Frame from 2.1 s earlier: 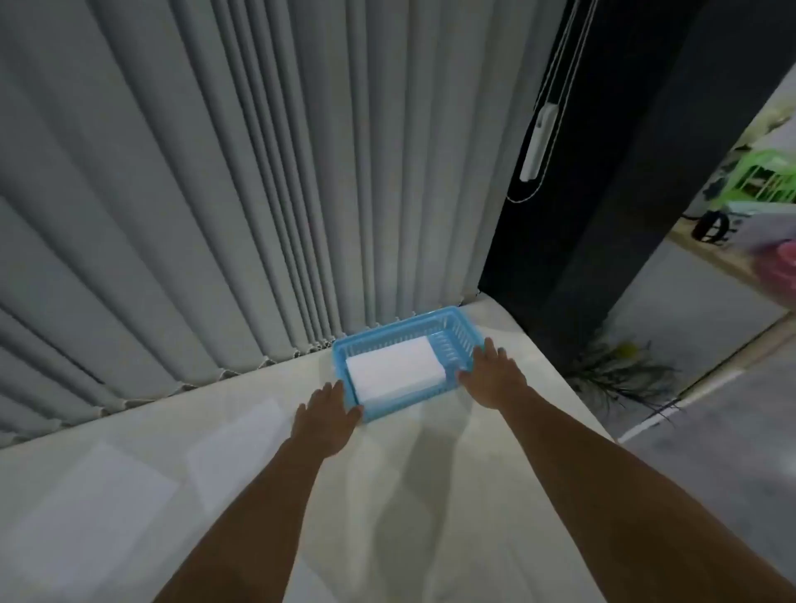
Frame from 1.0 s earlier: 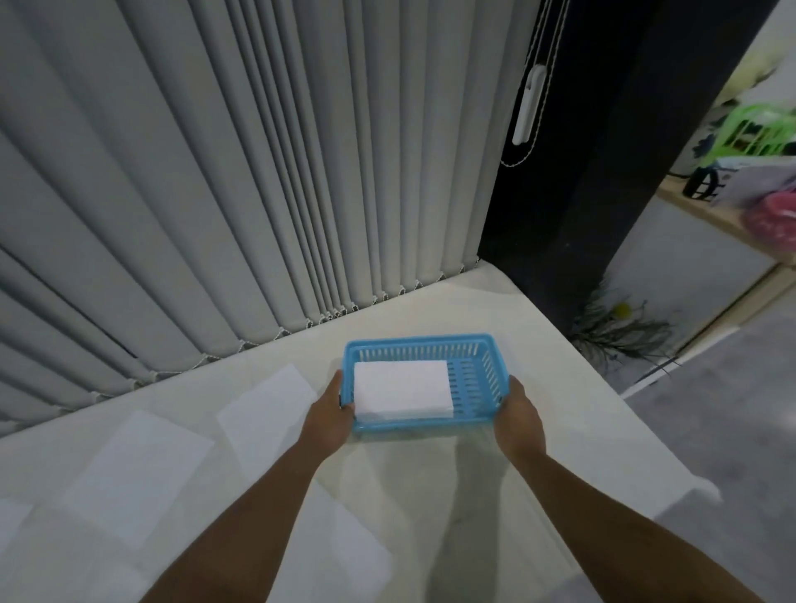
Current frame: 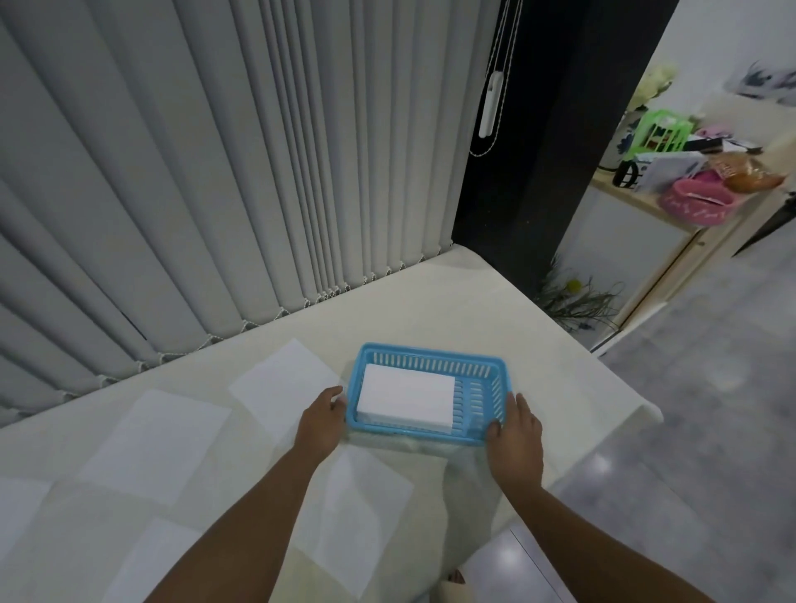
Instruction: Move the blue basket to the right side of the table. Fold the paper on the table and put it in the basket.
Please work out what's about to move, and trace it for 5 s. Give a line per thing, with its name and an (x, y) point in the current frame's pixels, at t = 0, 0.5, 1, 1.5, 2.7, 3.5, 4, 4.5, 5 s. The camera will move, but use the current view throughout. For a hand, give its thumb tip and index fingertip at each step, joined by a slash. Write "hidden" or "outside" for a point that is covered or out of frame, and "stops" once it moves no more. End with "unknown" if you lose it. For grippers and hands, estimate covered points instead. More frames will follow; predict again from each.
white paper sheet: (353, 516) (353, 516) (354, 513) (332, 510) (345, 511) (316, 477) (295, 446) (325, 418) (403, 374)
left hand: (340, 397)/(340, 388) (274, 480)/(263, 463) (281, 504)/(280, 491) (270, 519)/(279, 506) (302, 538)/(294, 512) (290, 475)/(283, 481) (273, 463)/(276, 453) (295, 418)/(292, 417) (358, 377)/(364, 392)
right hand: (498, 421)/(510, 397) (353, 451)/(340, 425) (330, 452)/(317, 441) (329, 469)/(329, 470) (344, 520)/(356, 478) (329, 500)/(332, 540) (301, 486)/(306, 492) (358, 431)/(363, 441) (433, 380)/(444, 393)

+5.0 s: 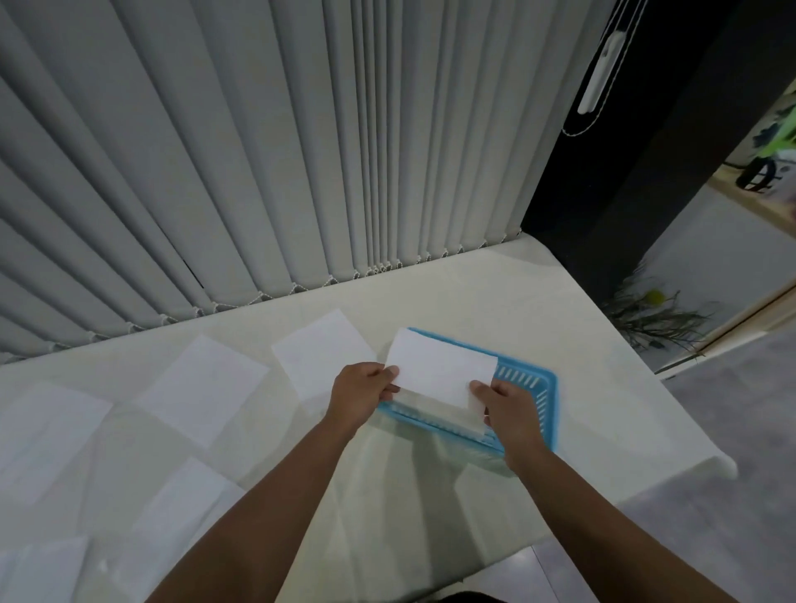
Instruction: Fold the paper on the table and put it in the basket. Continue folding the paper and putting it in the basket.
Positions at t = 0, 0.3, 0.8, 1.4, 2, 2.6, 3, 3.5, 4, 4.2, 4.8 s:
white paper sheet: (442, 368) (446, 385) (448, 387) (443, 388) (436, 385) stops
white paper sheet: (322, 358) (322, 358) (322, 358) (322, 358) (322, 358) (322, 358) (319, 354) (322, 364) (329, 364) (331, 372) (348, 384)
left hand: (395, 366)/(398, 382) (381, 367)/(390, 365) (390, 372)/(396, 363) (388, 380)/(392, 366) (398, 390)/(403, 367) (319, 361)/(314, 336) (290, 348)/(286, 328) (289, 343)/(297, 338) (285, 345)/(290, 331) (282, 354)/(293, 348) (327, 377)/(335, 364)
right hand: (473, 384)/(482, 401) (483, 395)/(494, 410) (485, 404)/(493, 418) (479, 400)/(494, 391) (450, 407)/(471, 372) (365, 349)/(378, 319) (336, 327)/(331, 305) (336, 327)/(323, 320) (349, 329)/(345, 330) (352, 343)/(349, 346) (357, 366)/(369, 370)

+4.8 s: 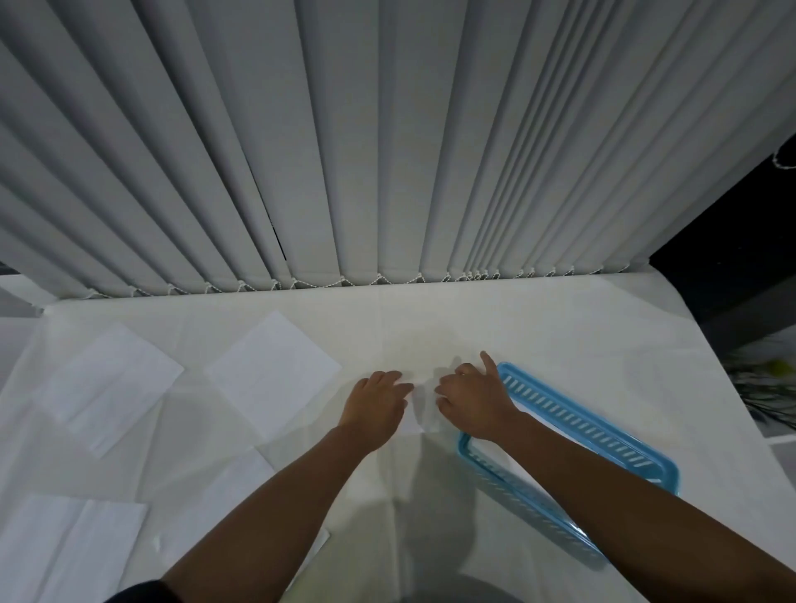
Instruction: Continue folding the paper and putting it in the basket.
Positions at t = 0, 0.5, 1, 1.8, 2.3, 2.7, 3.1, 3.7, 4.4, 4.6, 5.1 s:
blue plastic basket: (568, 454) (568, 454) (568, 454) (568, 454) (568, 454) (568, 454) (568, 454) (568, 454) (566, 462) (563, 461) (527, 448)
white paper sheet: (420, 404) (421, 401) (396, 374) (461, 387) (543, 448) (545, 451) (537, 449) (534, 448) (395, 430) stops
left hand: (403, 395)/(411, 380) (396, 383)/(396, 383) (395, 382)/(388, 376) (424, 372)/(428, 375) (476, 403)/(488, 417) (479, 414)/(485, 410) (481, 414)/(484, 411) (479, 425)/(479, 404) (488, 416)/(474, 389) (491, 416)/(477, 399) (447, 406)/(443, 395)
right hand: (438, 392)/(446, 395) (444, 383)/(438, 374) (420, 395)/(416, 428) (497, 424)/(501, 448) (596, 472)/(595, 485) (598, 481)/(599, 492) (586, 476)/(588, 484) (580, 484)/(613, 455) (619, 494)/(663, 476) (625, 503)/(669, 495) (590, 487)/(623, 473)

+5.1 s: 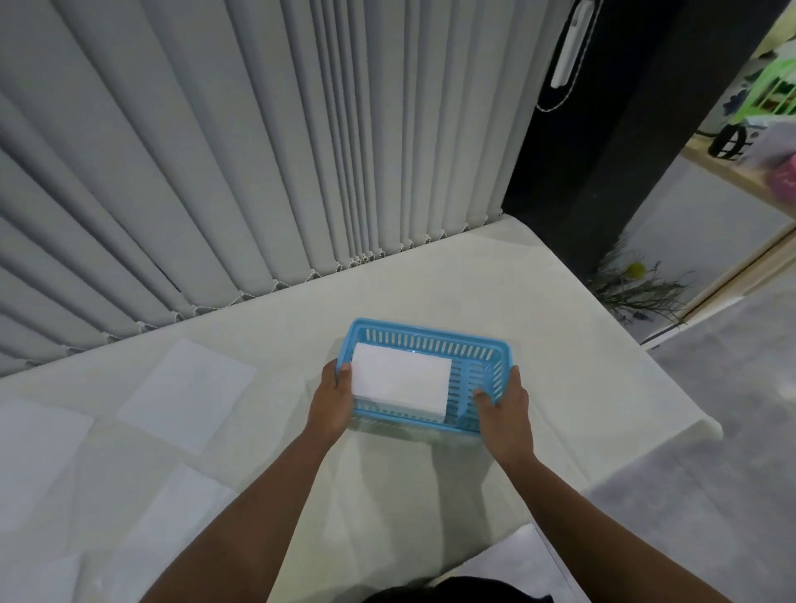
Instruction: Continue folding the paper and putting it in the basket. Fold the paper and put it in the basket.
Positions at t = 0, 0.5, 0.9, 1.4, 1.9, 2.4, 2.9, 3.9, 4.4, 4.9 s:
blue plastic basket: (424, 377) (342, 395) (331, 406) stops
white paper sheet: (168, 525) (168, 525) (168, 525) (168, 525) (147, 578) (95, 566) (124, 574) (85, 500) (148, 442) (266, 412)
left hand: (345, 362)/(346, 359) (246, 382)/(259, 380) (235, 391)/(253, 386) (176, 446)/(179, 431) (137, 547)/(121, 520) (99, 535)/(96, 528) (137, 544)/(142, 523) (130, 492)/(129, 478) (125, 421)/(128, 417) (215, 392)/(221, 398)
right hand: (477, 388)/(503, 370) (388, 404)/(430, 381) (378, 427)/(421, 405) (245, 452)/(256, 412) (183, 493)/(160, 471) (157, 478)/(156, 480) (218, 504)/(197, 502) (157, 497)/(159, 510) (213, 454)/(219, 464) (334, 420)/(337, 434)

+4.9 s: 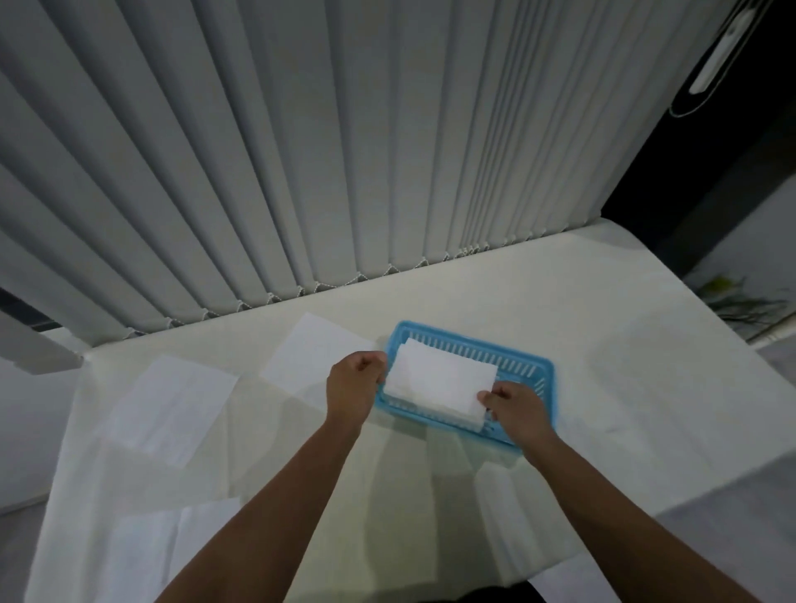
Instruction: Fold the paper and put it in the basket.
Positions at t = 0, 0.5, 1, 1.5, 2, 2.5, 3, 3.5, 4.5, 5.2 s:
white paper sheet: (311, 358) (311, 358) (311, 358) (311, 358) (311, 358) (311, 358) (303, 362) (305, 359) (301, 391) (293, 376)
left hand: (381, 358)/(388, 363) (382, 364)/(389, 354) (386, 364)/(389, 356) (418, 368)/(419, 339) (434, 396)/(408, 339) (340, 365)/(318, 340) (286, 367)/(270, 352) (266, 371)/(266, 369) (275, 398)/(269, 386) (267, 400)/(266, 401)
right hand: (480, 396)/(487, 408) (491, 392)/(494, 401) (480, 391)/(485, 399) (460, 383)/(476, 356) (442, 405)/(471, 363) (389, 353)/(402, 319) (313, 338)/(304, 316) (314, 330)/(304, 324) (332, 375)/(312, 365) (312, 381)/(304, 374)

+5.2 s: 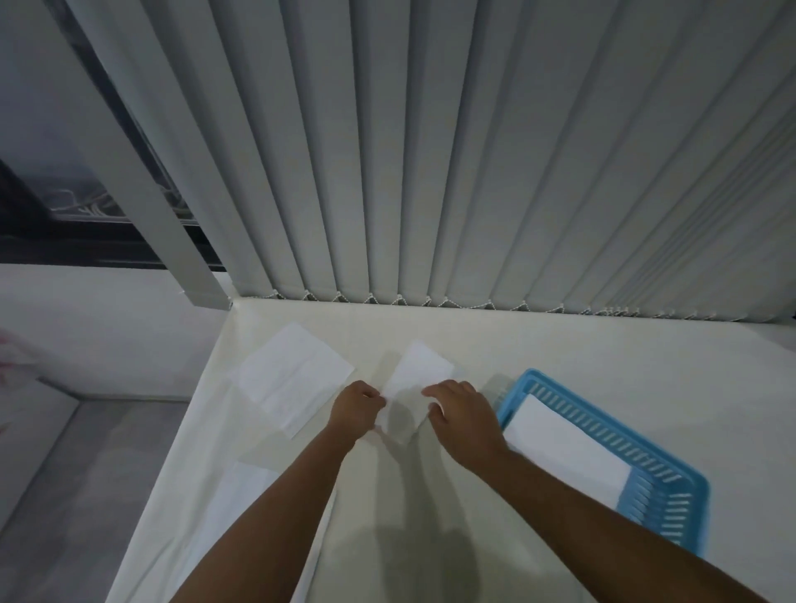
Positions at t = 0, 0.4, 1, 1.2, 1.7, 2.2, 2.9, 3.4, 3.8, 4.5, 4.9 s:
blue plastic basket: (602, 464) (602, 464) (602, 464) (602, 464) (602, 464) (602, 464) (602, 464) (602, 464) (602, 464) (576, 467) (511, 469)
white paper sheet: (413, 389) (437, 411) (511, 431) (563, 442) (590, 469) (585, 462) (584, 462) (582, 459) (580, 472) stops
left hand: (380, 402)/(379, 402) (424, 409)/(424, 406) (458, 397)/(460, 400) (494, 407)/(492, 407) (501, 410)/(508, 413) (508, 414)/(510, 407) (509, 413)/(510, 409) (511, 421)/(523, 394) (504, 407)/(508, 381) (474, 426)/(479, 428) (403, 446)/(422, 453)
right hand: (433, 403)/(423, 390) (456, 421)/(447, 448) (527, 450)/(543, 471) (580, 460)/(581, 472) (630, 489)/(634, 502) (621, 480)/(623, 486) (620, 491)/(622, 478) (590, 488)/(617, 459) (632, 497)/(662, 473) (657, 503)/(666, 494) (590, 492)/(600, 472)

